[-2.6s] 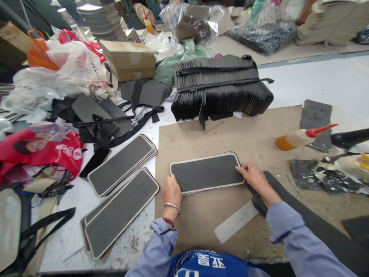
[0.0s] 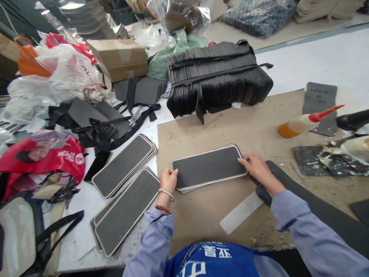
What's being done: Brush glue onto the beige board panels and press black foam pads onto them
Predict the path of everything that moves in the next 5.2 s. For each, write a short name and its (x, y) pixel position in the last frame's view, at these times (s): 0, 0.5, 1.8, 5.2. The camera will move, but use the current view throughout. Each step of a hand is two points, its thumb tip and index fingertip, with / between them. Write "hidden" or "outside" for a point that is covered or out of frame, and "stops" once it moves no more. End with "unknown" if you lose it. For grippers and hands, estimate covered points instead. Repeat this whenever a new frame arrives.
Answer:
black foam pad: (208, 168) (208, 167) (208, 167) (218, 160)

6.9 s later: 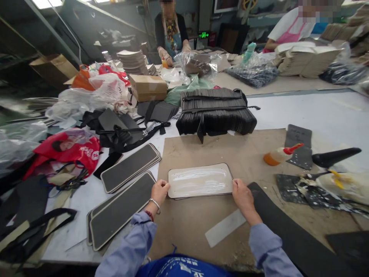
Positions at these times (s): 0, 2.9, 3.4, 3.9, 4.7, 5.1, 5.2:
black foam pad: (288, 231) (288, 231) (310, 246) outside (206, 245) (194, 228) (196, 223)
left hand: (168, 185)/(169, 187) (262, 227)/(264, 221) (265, 227)/(261, 219) (287, 239)/(280, 239) (177, 255)/(184, 247) (154, 213)/(166, 214) (162, 213)/(167, 214)
right hand: (235, 183)/(233, 184) (273, 232)/(271, 227) (284, 235)/(277, 227) outside (242, 242)/(236, 229) (236, 226)/(233, 223) (236, 220)/(234, 221)

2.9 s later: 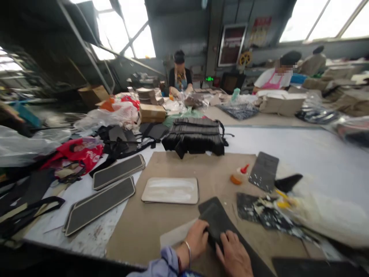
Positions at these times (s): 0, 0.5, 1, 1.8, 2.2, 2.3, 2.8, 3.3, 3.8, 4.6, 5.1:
black foam pad: (231, 235) (242, 257) (281, 245) (145, 232) (142, 217) (146, 214) (167, 186) (168, 187) stops
left hand: (207, 235)/(211, 231) (210, 236)/(210, 230) (212, 238)/(212, 242) (119, 227)/(127, 224) (117, 201)/(127, 206) (123, 202)/(128, 207) (152, 178)/(145, 183) (152, 179)/(147, 184) (148, 182)/(147, 185) (147, 188)/(147, 186) (159, 186)/(160, 179)
right hand: (219, 246)/(219, 240) (224, 246)/(222, 239) (274, 260)/(272, 253) (178, 237)/(184, 233) (179, 225)/(181, 226) (180, 220)/(182, 225) (193, 192)/(196, 200) stops

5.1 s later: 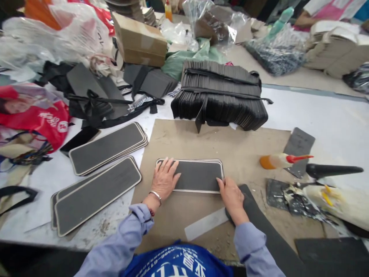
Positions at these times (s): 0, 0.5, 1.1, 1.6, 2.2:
right hand: (219, 180)/(222, 186) (219, 181)/(222, 185) (219, 171)/(225, 165) (201, 171)/(206, 160) (215, 171)/(223, 165)

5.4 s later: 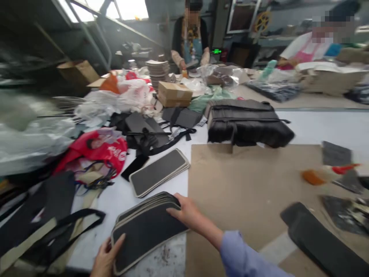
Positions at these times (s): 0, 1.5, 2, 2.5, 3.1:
stack of foam-covered panels: (148, 231) hidden (126, 205) outside outside

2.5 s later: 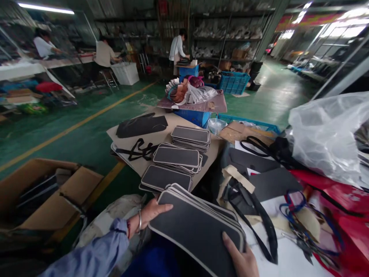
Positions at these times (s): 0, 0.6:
stack of foam-covered panels: (197, 229) (165, 180)
left hand: (172, 207)/(174, 202) (151, 170)/(151, 174)
right hand: (228, 239)/(233, 230) (183, 175)/(186, 179)

